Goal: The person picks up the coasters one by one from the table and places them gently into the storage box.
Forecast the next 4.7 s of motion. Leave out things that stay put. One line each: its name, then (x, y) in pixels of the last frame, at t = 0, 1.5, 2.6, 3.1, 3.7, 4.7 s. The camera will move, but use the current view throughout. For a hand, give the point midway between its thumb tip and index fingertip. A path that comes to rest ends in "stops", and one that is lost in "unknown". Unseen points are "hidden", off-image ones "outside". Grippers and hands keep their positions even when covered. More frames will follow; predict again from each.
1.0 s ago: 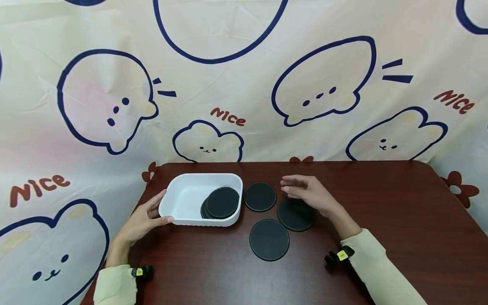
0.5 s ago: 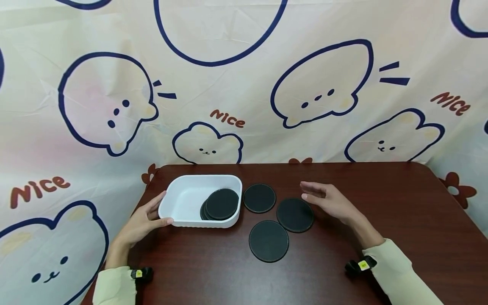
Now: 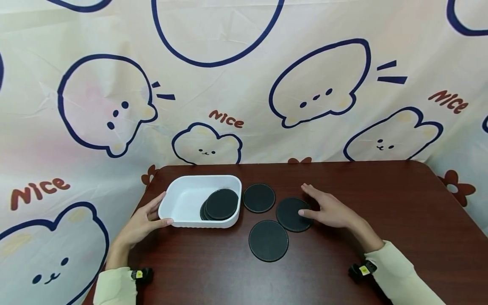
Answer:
round black coaster: (294, 214) (297, 214) (295, 210) (294, 207) (293, 204) (268, 197)
right hand: (296, 198) (297, 204) (297, 198) (297, 195) (298, 193) (274, 187)

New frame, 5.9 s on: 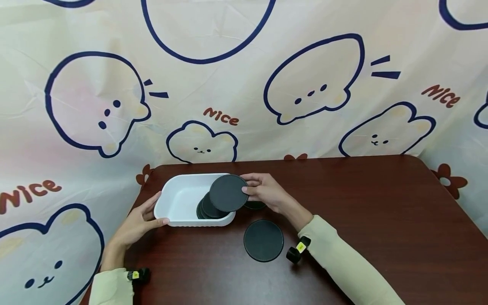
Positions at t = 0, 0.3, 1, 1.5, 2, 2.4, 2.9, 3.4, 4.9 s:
round black coaster: (229, 193) (221, 194) (209, 197) (204, 199) (210, 203) stops
right hand: (237, 183) (228, 184) (216, 187) (210, 189) (209, 190) (220, 180) (244, 177) (262, 176) (251, 182)

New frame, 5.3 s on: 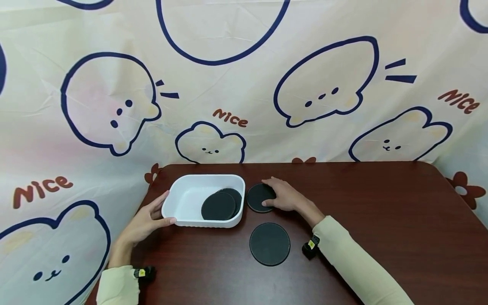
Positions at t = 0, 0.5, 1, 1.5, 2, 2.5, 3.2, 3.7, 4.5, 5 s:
round black coaster: (262, 197) (263, 199) (266, 195) (264, 196) (265, 193) (265, 190) (260, 187) (254, 191) (238, 194) (226, 195)
right hand: (257, 191) (260, 188) (263, 187) (265, 185) (267, 182) (269, 180) (265, 178) (260, 181) (245, 185) (234, 185)

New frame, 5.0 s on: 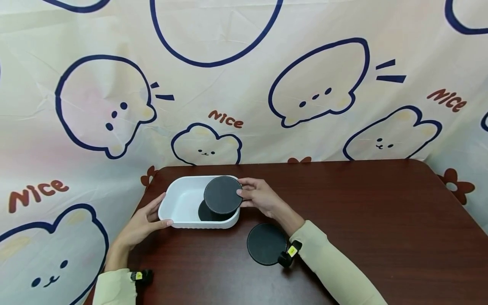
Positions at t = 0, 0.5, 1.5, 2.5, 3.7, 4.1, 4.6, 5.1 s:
round black coaster: (223, 195) (216, 195) (214, 201) (213, 207) stops
right hand: (231, 186) (223, 185) (214, 189) (246, 185) (286, 206) (282, 210) (266, 228) (266, 239)

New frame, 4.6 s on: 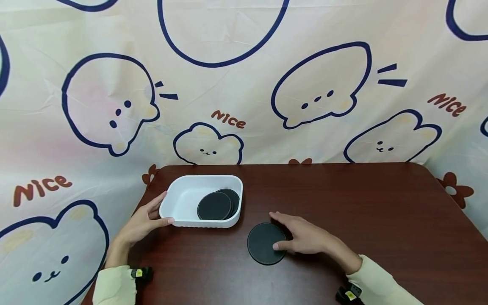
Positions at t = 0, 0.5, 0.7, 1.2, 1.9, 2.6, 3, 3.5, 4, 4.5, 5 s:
round black coaster: (267, 243) (269, 245) (269, 244) (272, 243) (275, 239) (276, 238) (276, 238) (270, 232) (257, 211) (242, 203) (231, 195)
right hand: (266, 228) (266, 238) (266, 233) (271, 229) (274, 227) (275, 225) (275, 225) (271, 220) (261, 203) (248, 195) (237, 188)

